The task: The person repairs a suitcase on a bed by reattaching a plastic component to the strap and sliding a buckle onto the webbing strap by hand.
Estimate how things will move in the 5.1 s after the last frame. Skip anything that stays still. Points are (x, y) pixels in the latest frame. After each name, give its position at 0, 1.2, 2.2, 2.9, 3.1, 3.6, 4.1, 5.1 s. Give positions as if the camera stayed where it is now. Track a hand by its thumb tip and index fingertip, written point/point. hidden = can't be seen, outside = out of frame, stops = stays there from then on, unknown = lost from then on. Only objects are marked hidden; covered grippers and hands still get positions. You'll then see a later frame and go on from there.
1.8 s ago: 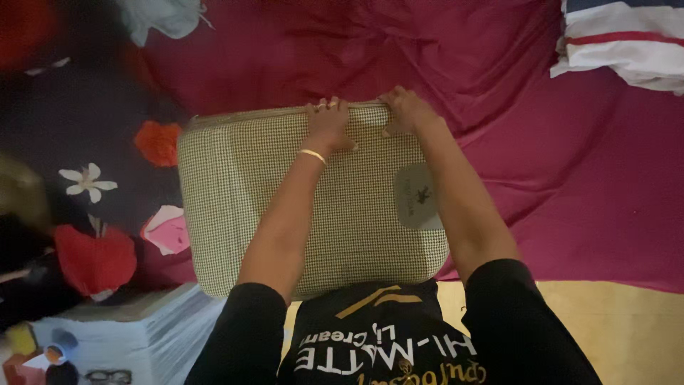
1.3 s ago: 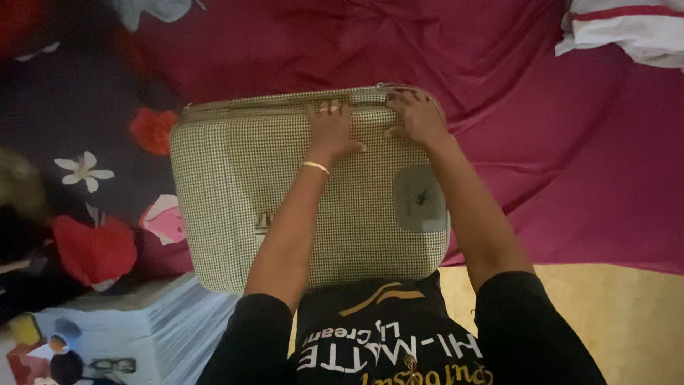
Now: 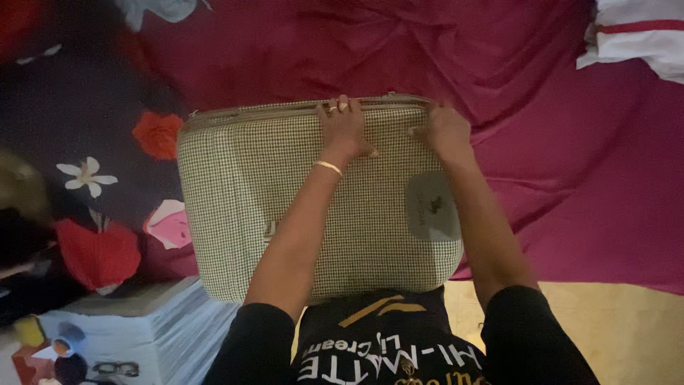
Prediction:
left hand: (376, 157)/(353, 101) (367, 153)/(378, 101) (372, 155)/(386, 99) (368, 143)/(382, 94) (367, 147)/(381, 96) (365, 145)/(378, 99) (366, 146)/(379, 101) (379, 160)/(372, 105)
right hand: (409, 134)/(430, 112) (389, 82)/(396, 85) (399, 98)/(400, 90) (391, 89)/(403, 89) (387, 95)/(403, 93) (385, 96)/(398, 89) (388, 96)/(397, 88) (391, 99)/(389, 98)

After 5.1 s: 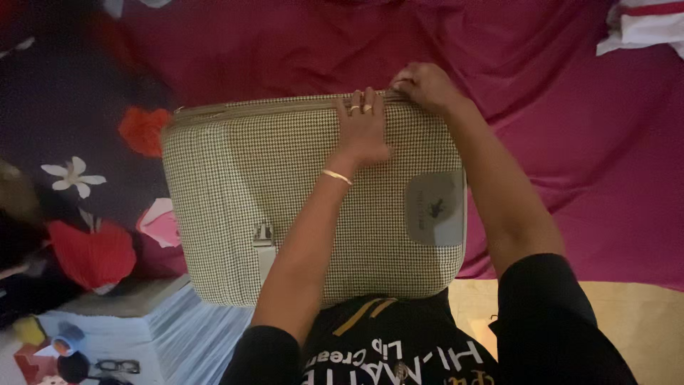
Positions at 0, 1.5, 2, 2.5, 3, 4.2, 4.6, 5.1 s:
checkered suitcase: (314, 199) (369, 198) (380, 190) (375, 183) (391, 185) (387, 187) (386, 187) (382, 188)
left hand: (385, 151)/(376, 93) (337, 117)/(324, 103) (307, 114)/(288, 93) (281, 113)/(263, 97) (272, 117)/(273, 95) (258, 83)/(263, 77) (250, 85)/(246, 84) (239, 101)/(237, 101)
right hand: (395, 86)/(393, 85) (341, 114)/(343, 104) (330, 113)/(330, 98) (289, 117)/(288, 96) (287, 110)/(283, 92) (268, 91)/(269, 77) stops

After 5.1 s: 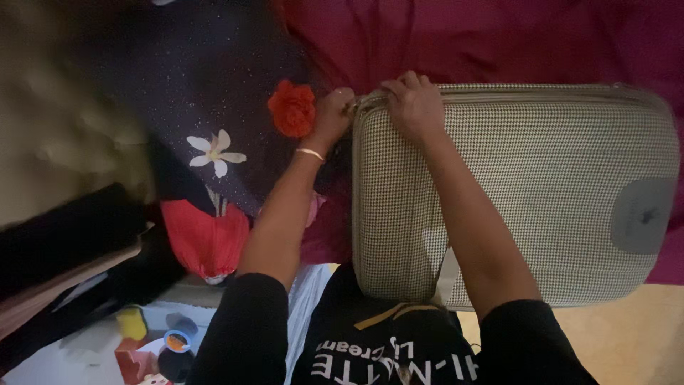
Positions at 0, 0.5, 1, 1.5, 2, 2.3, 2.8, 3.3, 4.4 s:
checkered suitcase: (511, 195) (511, 199) (508, 193) (506, 197) (508, 194) (509, 195) (509, 203) (508, 205) (517, 207)
left hand: (354, 103)/(352, 104) (350, 128)/(352, 119) (350, 126)/(353, 111) (359, 157)/(359, 146) (358, 156)/(359, 147) (357, 161)/(364, 149) (360, 171)/(367, 158) (362, 202)/(366, 196) (374, 190)/(372, 187)
right hand: (390, 92)/(387, 82) (386, 99)/(386, 92) (364, 133)/(362, 102) (369, 140)/(364, 111) (369, 136)/(362, 114) (369, 135)/(365, 119) (370, 162)/(368, 146) (372, 165)/(373, 152) (378, 193)/(376, 179)

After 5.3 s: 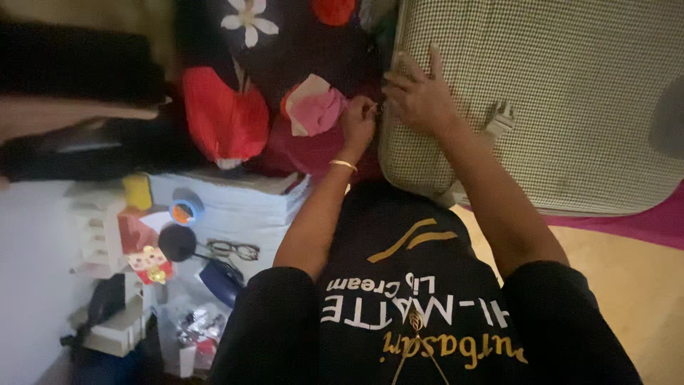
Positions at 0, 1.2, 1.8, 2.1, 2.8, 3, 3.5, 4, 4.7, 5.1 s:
checkered suitcase: (540, 98) (537, 89) (524, 101) (521, 102) (511, 105) (504, 104) (500, 112) (497, 119) stops
left hand: (374, 106)/(371, 105) (374, 117)/(381, 103) (371, 154)/(377, 132) (374, 140)/(373, 133) (371, 133)/(374, 132) (361, 135)/(365, 129) (361, 157)/(367, 150) (361, 143)/(357, 143) (361, 157)/(365, 138) (354, 144)/(354, 143)
right hand: (391, 101)/(391, 86) (394, 93)/(393, 80) (391, 93)/(391, 79) (384, 116)/(383, 104) (378, 120)/(377, 108) (371, 120)/(374, 112) (368, 117)/(366, 109) (368, 143)/(365, 129) (369, 143)/(363, 132) (371, 159)/(361, 135)

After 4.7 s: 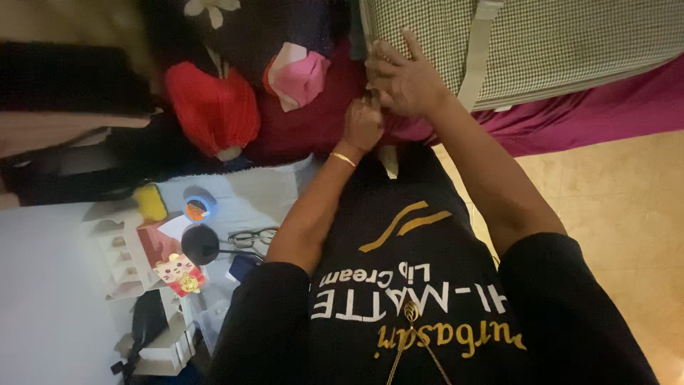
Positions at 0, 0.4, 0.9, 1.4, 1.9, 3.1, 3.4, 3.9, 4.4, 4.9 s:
checkered suitcase: (518, 41) (522, 36) (515, 34) (514, 33) (515, 32) (502, 51) (498, 51) stops
left hand: (375, 114)/(376, 92) (364, 102)/(364, 101) (373, 102)/(371, 104) (369, 100)/(368, 100) (374, 108)/(375, 111) (370, 84)/(363, 80) (365, 80)/(360, 85) (368, 84)/(364, 94) (378, 78)/(356, 84) (370, 83)/(354, 83)
right hand: (380, 96)/(372, 85) (386, 114)/(370, 89) (389, 95)/(366, 59) (387, 106)/(365, 75) (377, 101)/(357, 77) (377, 97)/(373, 91) (372, 101)/(367, 91) (372, 104)/(376, 104) (369, 105)/(376, 105) (373, 109)/(380, 111)

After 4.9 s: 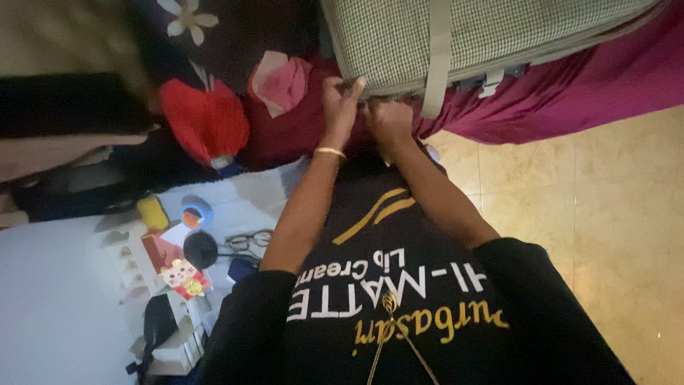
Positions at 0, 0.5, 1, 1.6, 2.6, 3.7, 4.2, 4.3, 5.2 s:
checkered suitcase: (476, 38) (469, 42) (487, 41) (491, 42) (458, 19) stops
beige webbing strap with buckle: (439, 58) (439, 58) (439, 58) (439, 58) (450, 44) (410, 108) (403, 128) (406, 134) (410, 142)
left hand: (361, 82)/(346, 84) (352, 100)/(355, 99) (352, 88)/(358, 83) (351, 96)/(356, 88) (391, 114)/(395, 105) (412, 109)/(416, 103) (388, 101)/(388, 94) (387, 99)/(388, 94) (400, 93)/(402, 67)
right hand: (366, 107)/(374, 109) (360, 106)/(355, 103) (362, 106)/(365, 114) (360, 113)/(366, 115) (413, 101)/(420, 95) (421, 113)/(422, 108) (392, 92)/(389, 84) (390, 90)/(392, 82) (399, 93)/(405, 90)

